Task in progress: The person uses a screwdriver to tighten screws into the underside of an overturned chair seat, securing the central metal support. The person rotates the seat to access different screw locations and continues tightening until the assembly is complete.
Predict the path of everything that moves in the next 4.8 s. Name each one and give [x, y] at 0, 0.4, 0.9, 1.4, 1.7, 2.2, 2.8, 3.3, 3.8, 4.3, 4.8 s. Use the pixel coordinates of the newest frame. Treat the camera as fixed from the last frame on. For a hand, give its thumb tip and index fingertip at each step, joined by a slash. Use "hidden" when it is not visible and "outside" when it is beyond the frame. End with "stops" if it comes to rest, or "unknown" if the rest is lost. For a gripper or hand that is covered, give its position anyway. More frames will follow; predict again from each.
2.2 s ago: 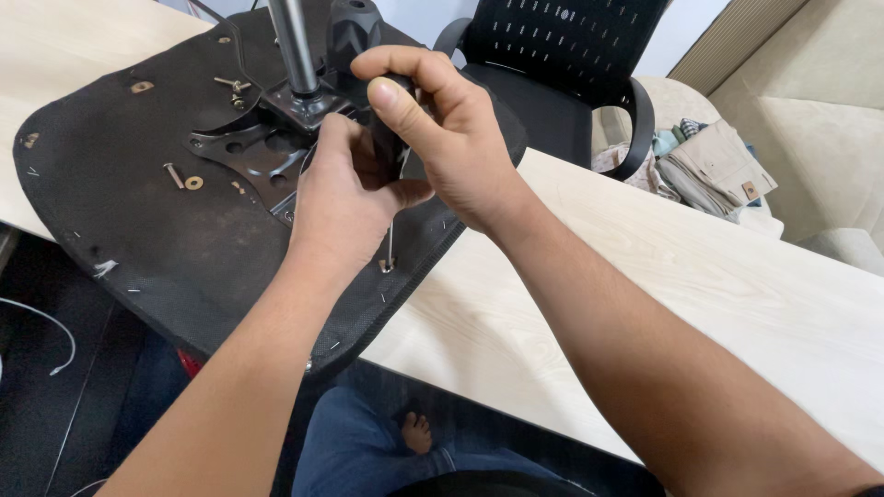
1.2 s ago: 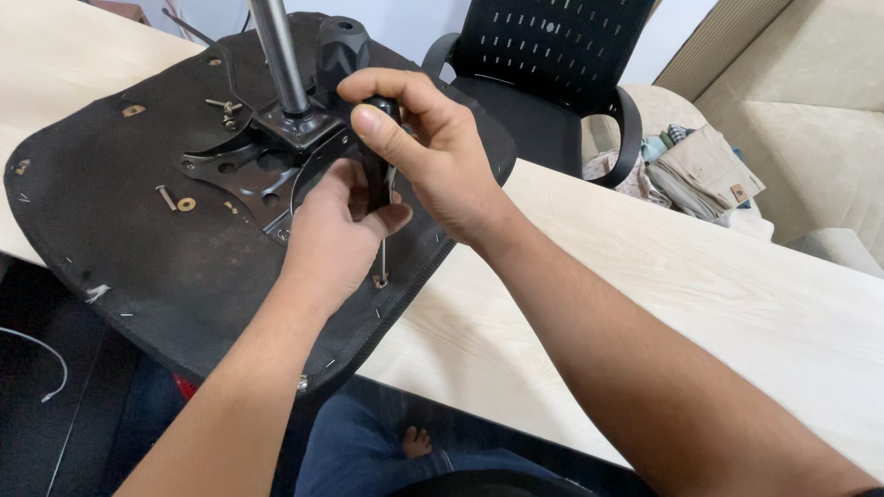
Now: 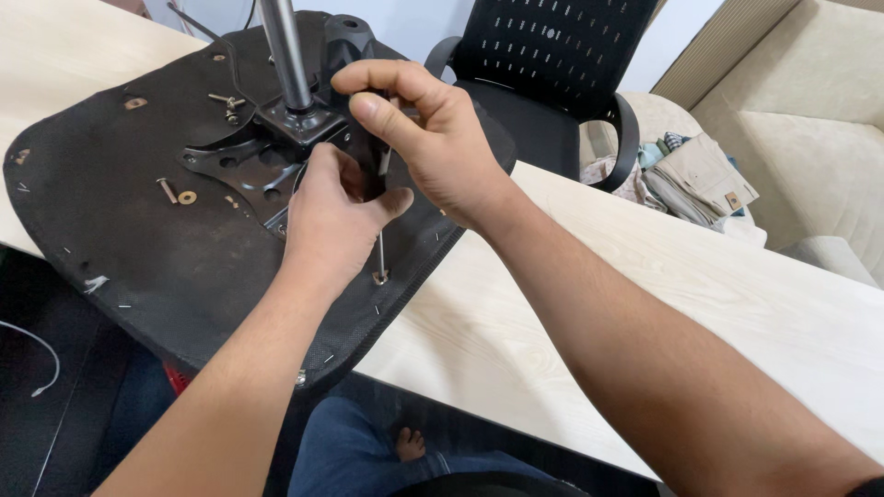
black-handled screwdriver: [376, 182] [378, 177] [382, 176] [380, 175] [373, 168] [382, 172] [383, 180] [369, 180] stops
left hand: [405, 199]/[359, 186] [405, 196]/[399, 184] [404, 200]/[381, 179] [403, 196]/[370, 185] [397, 181]/[394, 161] [395, 183]/[381, 159] [399, 203]/[374, 184] [395, 205]/[363, 189] [395, 192]/[356, 178] [394, 179]/[350, 151] [406, 190]/[360, 148]
right hand: [357, 105]/[338, 83] [371, 115]/[358, 81] [368, 118]/[350, 77] [364, 116]/[349, 73] [377, 109]/[355, 62] [383, 105]/[363, 66] [356, 118]/[352, 74] [348, 126]/[341, 84] [323, 112]/[318, 90] [314, 118]/[341, 103] [318, 130]/[346, 120]

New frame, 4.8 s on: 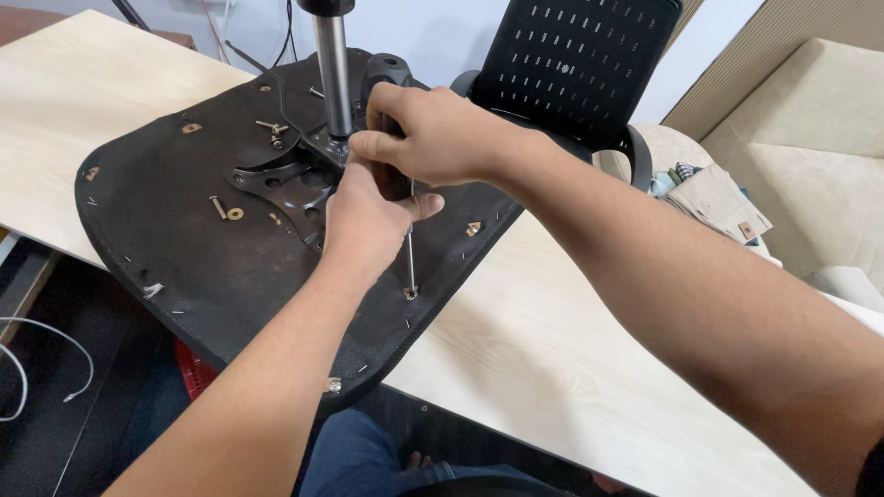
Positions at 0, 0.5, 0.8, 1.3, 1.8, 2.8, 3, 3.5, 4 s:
black-handled screwdriver: [399, 189] [397, 191] [407, 189] [404, 193] [397, 191] [411, 184] [412, 183] [419, 174] [429, 178]
left hand: [438, 199]/[396, 161] [429, 210]/[397, 186] [424, 205]/[409, 185] [433, 217]/[402, 196] [435, 214]/[403, 205] [440, 193]/[404, 177] [437, 181]/[421, 169] [448, 172]/[437, 172] [456, 174]/[452, 170]
right hand: [362, 143]/[385, 135] [375, 150]/[401, 137] [393, 153]/[382, 145] [381, 151]/[373, 145] [357, 140]/[364, 127] [395, 120]/[394, 95] [413, 108]/[404, 74] [431, 108]/[419, 76] [433, 123]/[432, 91]

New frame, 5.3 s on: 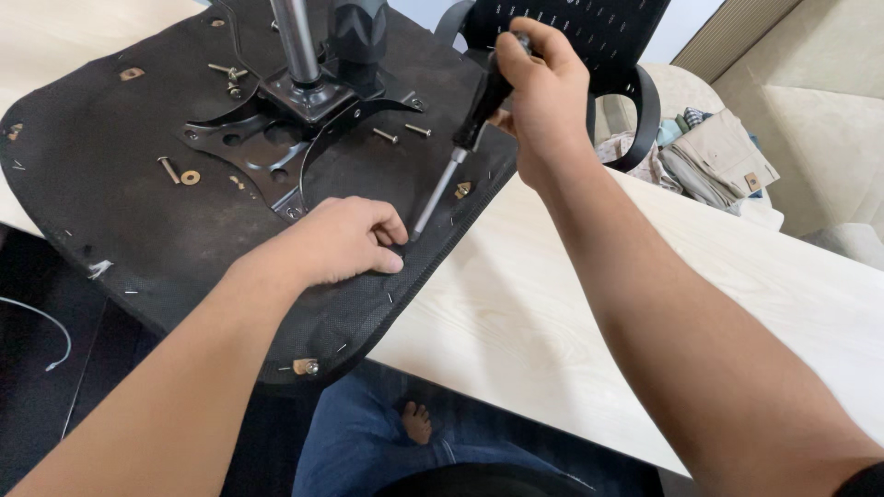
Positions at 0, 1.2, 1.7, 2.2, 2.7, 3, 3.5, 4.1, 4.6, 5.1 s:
black-handled screwdriver: [470, 131] [447, 265] [448, 268] stops
left hand: [391, 267]/[395, 242] [392, 257]/[374, 257] [396, 270]/[378, 258] [398, 256]/[380, 256] [401, 274]/[379, 256] [406, 260]/[377, 260] [416, 257]/[376, 244] [394, 263]/[372, 260] [392, 277]/[398, 267] [394, 249]/[377, 267]
right hand: [504, 43]/[506, 23] [408, 197]/[410, 183] [407, 199]/[412, 183] [408, 199]/[412, 183] [413, 196]/[406, 186] [413, 198]/[405, 189] stops

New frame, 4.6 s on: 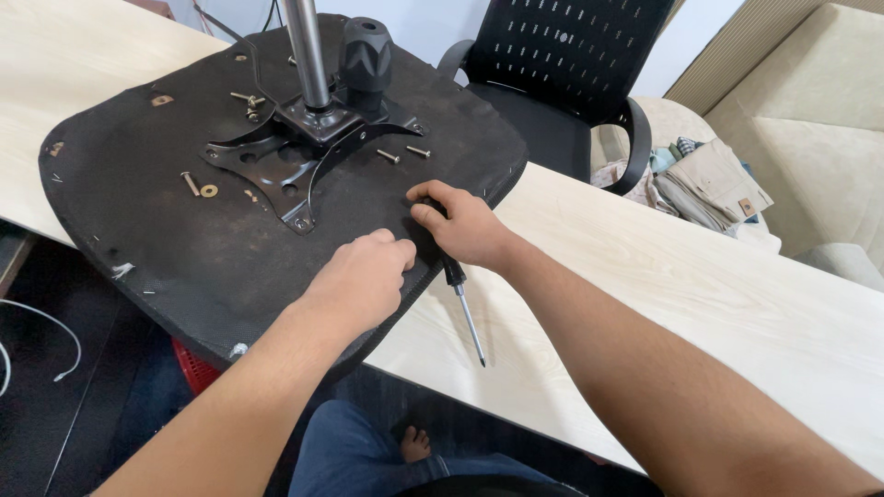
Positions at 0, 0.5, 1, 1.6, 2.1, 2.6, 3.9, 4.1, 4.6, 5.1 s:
black-handled screwdriver: [454, 272] [454, 273] [457, 277] [442, 308] [448, 273] [459, 277] [529, 231] [532, 242] [524, 275] [469, 244]
black chair seat with metal support: [275, 186] [275, 186] [275, 186] [275, 186] [275, 186] [275, 196] [288, 196] [289, 195] [288, 201] [271, 201]
left hand: [396, 278]/[402, 269] [399, 252]/[382, 270] [335, 211]/[325, 238] [347, 159]/[331, 150] [249, 275]/[168, 262] [219, 277]/[85, 274] [206, 258]/[150, 235] [203, 258]/[151, 229] [177, 253]/[138, 215] [178, 243]/[150, 213]
right hand: [414, 209]/[412, 198] [414, 209]/[412, 198] [413, 214]/[411, 203] [399, 242]/[396, 228] [430, 202]/[432, 186] [431, 210]/[433, 198] [530, 178]/[531, 154] [536, 187]/[534, 163] [534, 216]/[535, 193] [473, 174]/[459, 169]

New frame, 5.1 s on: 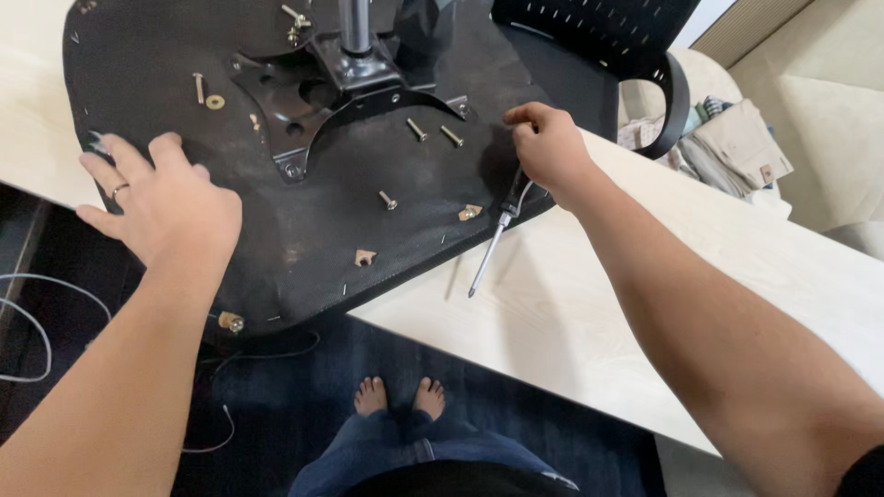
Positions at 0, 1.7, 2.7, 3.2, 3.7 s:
black-handled screwdriver: [511, 207] [507, 182] [506, 244] [470, 260] [471, 185]
black chair seat with metal support: [307, 141] [354, 129] [330, 138] [306, 127] [321, 123]
left hand: [200, 180]/[169, 143] [219, 188]/[175, 173] [212, 165]/[167, 140] [199, 140]/[166, 108] [394, 254]/[400, 236]
right hand: [527, 131]/[509, 123] [526, 110]/[530, 85] [538, 176]/[552, 156] [524, 203]/[538, 191] [530, 99]/[542, 80]

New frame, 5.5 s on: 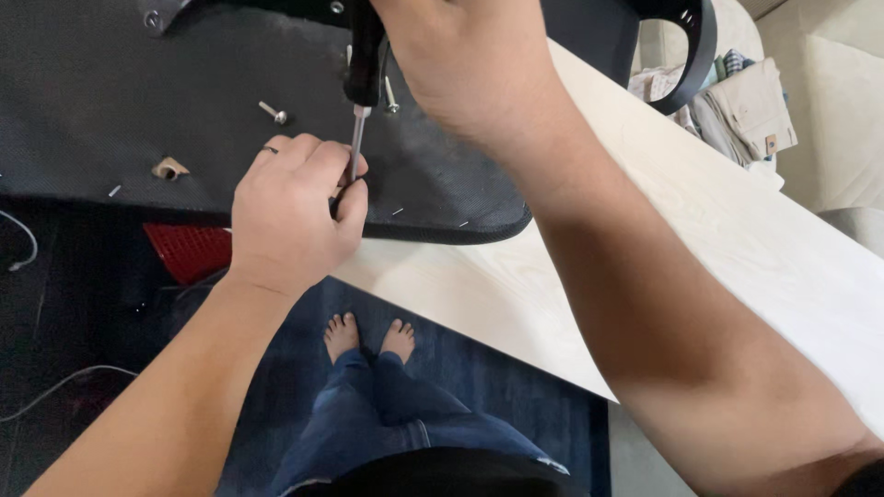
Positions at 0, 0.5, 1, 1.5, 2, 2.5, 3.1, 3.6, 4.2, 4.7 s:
black-handled screwdriver: hidden hidden [360, 74] [390, 77] [396, 90] [395, 110] [401, 116] [395, 91] [398, 99] [406, 101]
left hand: [355, 183]/[352, 172] [362, 178]/[358, 164] [361, 185]/[358, 173] [354, 186]/[348, 178] [352, 185]/[342, 174] [351, 205]/[353, 186] [362, 207]/[356, 190] [365, 209]/[359, 195] stops

